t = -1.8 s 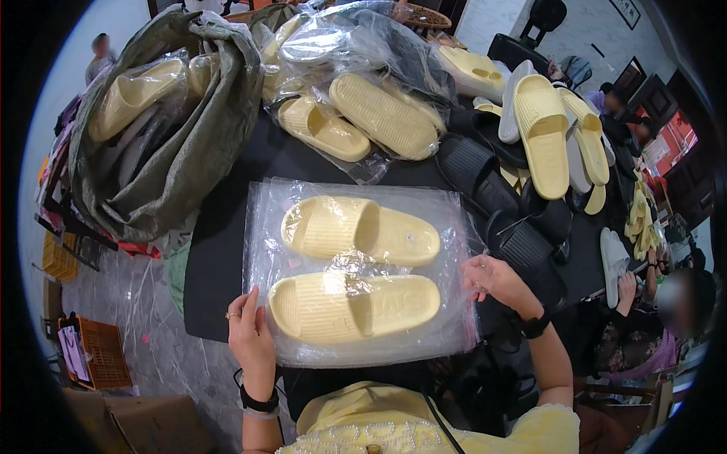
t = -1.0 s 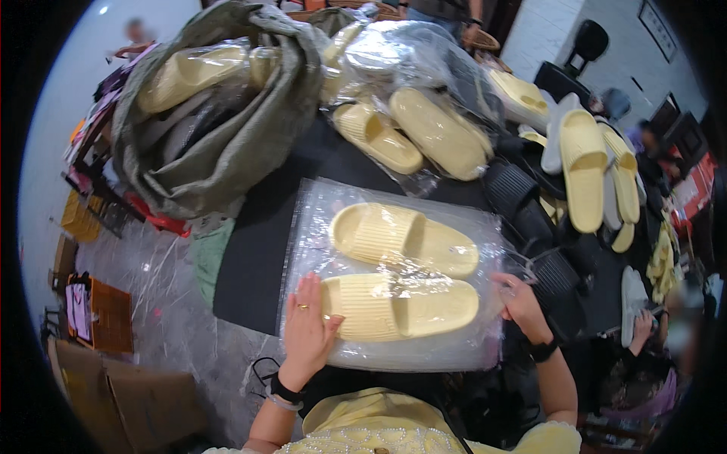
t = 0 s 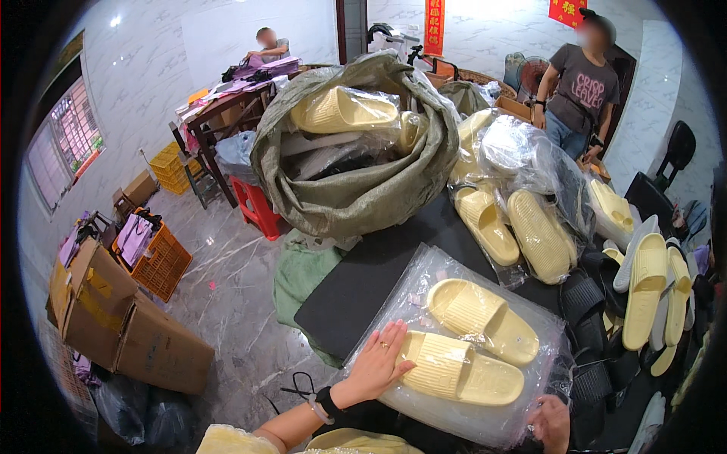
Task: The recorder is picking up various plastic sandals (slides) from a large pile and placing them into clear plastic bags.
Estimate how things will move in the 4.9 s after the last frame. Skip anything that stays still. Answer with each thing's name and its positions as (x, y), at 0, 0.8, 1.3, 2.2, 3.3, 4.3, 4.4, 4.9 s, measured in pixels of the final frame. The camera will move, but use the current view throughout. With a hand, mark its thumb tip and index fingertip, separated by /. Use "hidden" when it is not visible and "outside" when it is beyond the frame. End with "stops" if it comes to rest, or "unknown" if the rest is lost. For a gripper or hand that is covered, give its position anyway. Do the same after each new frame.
pair of yellow slides: (470, 344) (470, 344) (477, 342) (585, 361) (500, 318) (521, 360) (521, 360) (526, 357)
left hand: (412, 361)/(403, 325) (359, 264)/(350, 213) (425, 368)/(417, 330) (431, 384)/(421, 340) stops
right hand: (553, 401)/(544, 395) (544, 405)/(534, 394) (493, 369)/(493, 336) (591, 378)/(591, 363) (506, 319)/(515, 324) (523, 368)/(533, 362) stops

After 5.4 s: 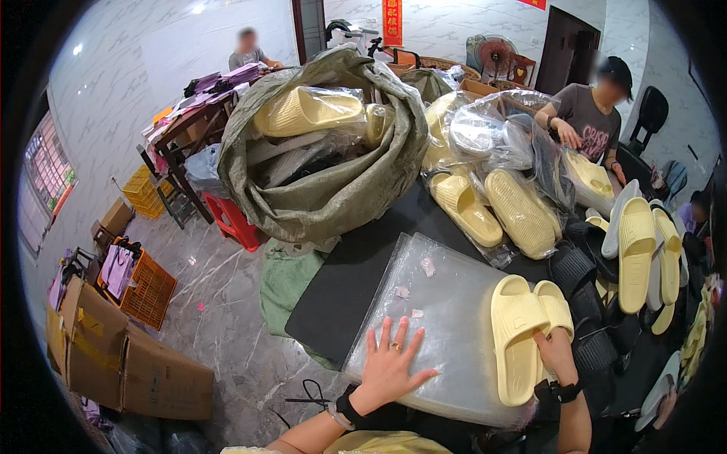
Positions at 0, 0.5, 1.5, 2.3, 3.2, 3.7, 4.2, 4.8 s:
pair of yellow slides: (529, 331) (492, 327) (660, 224) (672, 272) stops
pair of yellow slides: (524, 211) (524, 211) (524, 211) (524, 211) (520, 213) (527, 183) (546, 219) (457, 340)
clear plastic bag: (524, 211) (524, 211) (524, 211) (524, 211) (520, 213) (527, 183) (554, 231) (460, 342)
left hand: (436, 372)/(421, 332) (435, 376)/(420, 335) (419, 366)/(397, 326) (412, 371)/(405, 331) (427, 371)/(411, 332) (432, 372)/(416, 334) (434, 369)/(418, 331) (417, 370)/(414, 338)
right hand: (535, 335)/(540, 335) (497, 330)/(503, 325) (658, 218)/(669, 219) (639, 248)/(653, 212) (525, 244)/(538, 224) (530, 202)/(543, 201) (625, 255)/(613, 234) (530, 389)/(515, 382)

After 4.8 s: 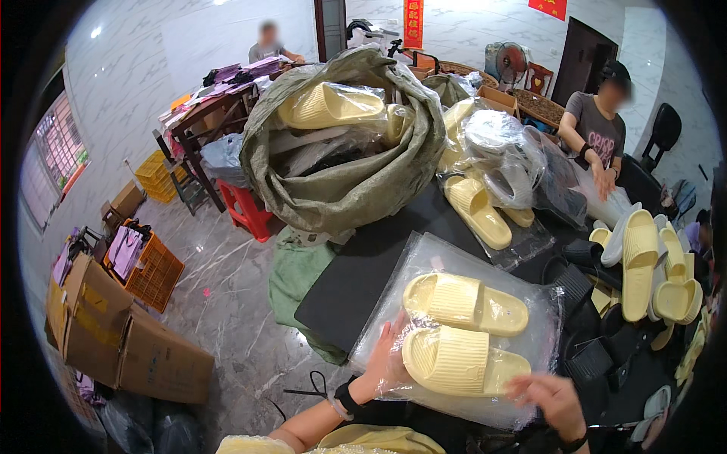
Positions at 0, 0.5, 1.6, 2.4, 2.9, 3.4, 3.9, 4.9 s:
pair of yellow slides: (466, 334) (460, 328) (469, 328) (466, 326) (473, 317) (555, 358) (492, 330) (507, 348)
left hand: (424, 363)/(424, 330) (384, 328)/(386, 315) (411, 346)/(402, 312) (416, 356)/(402, 319) (418, 363)/(400, 320) (430, 371)/(410, 321) (422, 368)/(414, 333) (427, 372)/(413, 324)
right hand: (532, 388)/(518, 380) (554, 294)/(564, 278) (538, 338)/(534, 344) (470, 341)/(466, 316) (477, 324)/(476, 308) (550, 367)/(555, 357) (519, 354)/(520, 343) (517, 358)/(516, 344)

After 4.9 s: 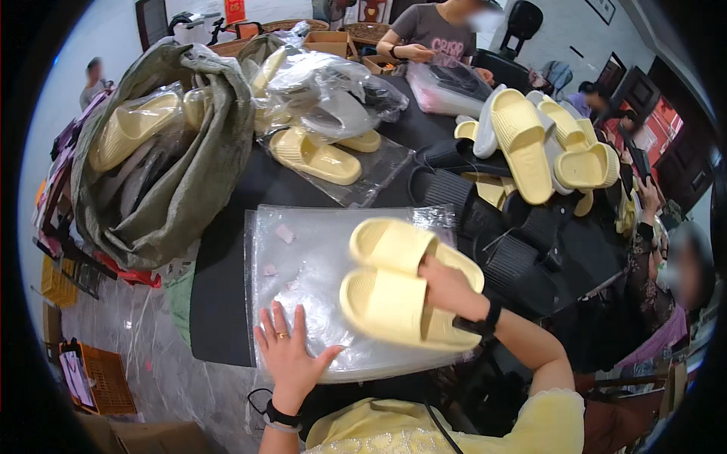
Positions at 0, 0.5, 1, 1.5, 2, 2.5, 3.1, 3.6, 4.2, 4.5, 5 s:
pair of yellow slides: (409, 284) (415, 275) (418, 277) (418, 277) (418, 277) (418, 277) (418, 277) (418, 277) (418, 277) (415, 277) (472, 228)
black ribbed slide: (520, 270) (520, 270) (519, 266) (513, 237) (509, 218) (502, 225) stops
right hand: (424, 289)/(415, 276) (427, 279)/(421, 264) (516, 291)/(529, 248) (504, 267)/(523, 222) (494, 243)/(515, 201) (482, 261)/(492, 226) (485, 262)/(494, 229) unknown

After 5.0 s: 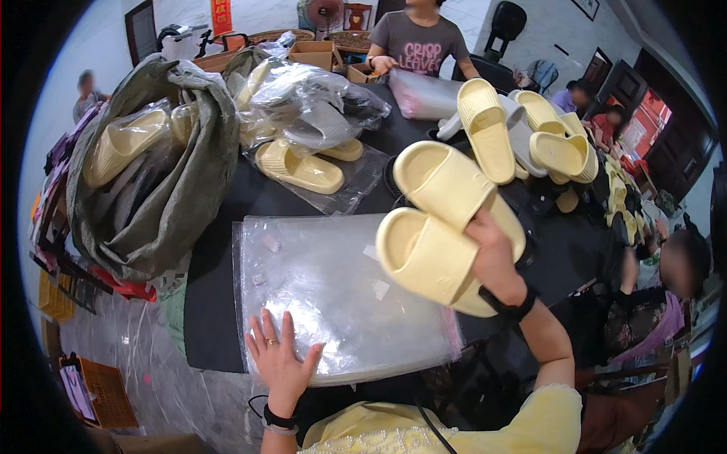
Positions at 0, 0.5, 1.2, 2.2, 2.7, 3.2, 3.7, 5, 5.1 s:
pair of yellow slides: (450, 229) (547, 244) (546, 258) stops
bagged pair of yellow slides: (127, 145) (127, 145) (127, 145) (127, 145) (135, 142) (162, 111) (310, 105) (299, 158) (299, 158)
bagged pair of grey slides: (129, 191) (129, 191) (129, 191) hidden hidden hidden hidden (137, 167) (132, 166)
left hand: (319, 346)/(285, 317) (316, 346)/(281, 318) (322, 345)/(288, 317) (150, 193)/(132, 161) (129, 158)/(129, 136) (148, 115)/(140, 103) (297, 133)/(296, 113) (143, 208)/(121, 204) (142, 210)/(120, 203)
right hand: (456, 243)/(456, 226) (560, 242)/(562, 241) (375, 267)/(342, 254) (294, 259)/(277, 260) (291, 260)/(274, 260) (271, 260)/(259, 263) (269, 261)/(259, 263) (293, 259)/(277, 261) (293, 259)/(277, 261)

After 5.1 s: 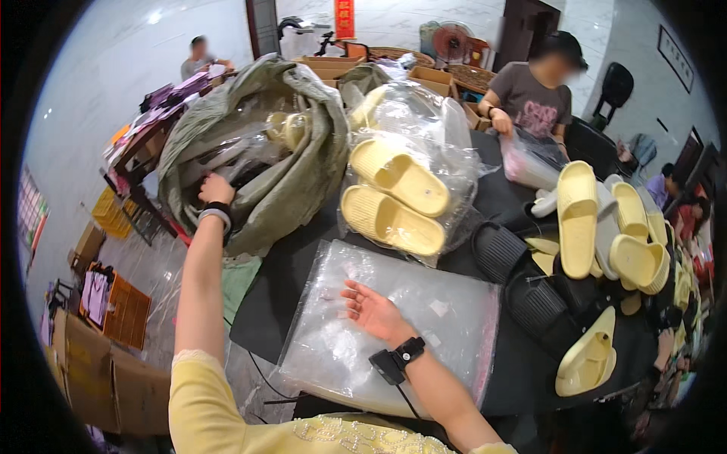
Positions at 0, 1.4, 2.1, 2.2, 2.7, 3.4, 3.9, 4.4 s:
bagged pair of grey slides: (231, 148) (254, 122) (462, 154) (467, 158) (465, 163) stops
bagged pair of grey slides: hidden hidden (241, 160) (241, 160) (241, 160) (241, 160) (237, 157) (250, 113)
left hand: (231, 189)/(210, 175) (231, 146)/(223, 115) (430, 202)/(454, 160) (435, 208)/(465, 166) (389, 175)/(394, 148) (284, 210)/(281, 211) (224, 188)/(218, 176) (227, 157)/(214, 147)
right hand: (362, 287)/(347, 283) (354, 287)/(338, 284) (348, 288)/(333, 286) (349, 288)/(334, 286) (358, 286)/(341, 283) unknown

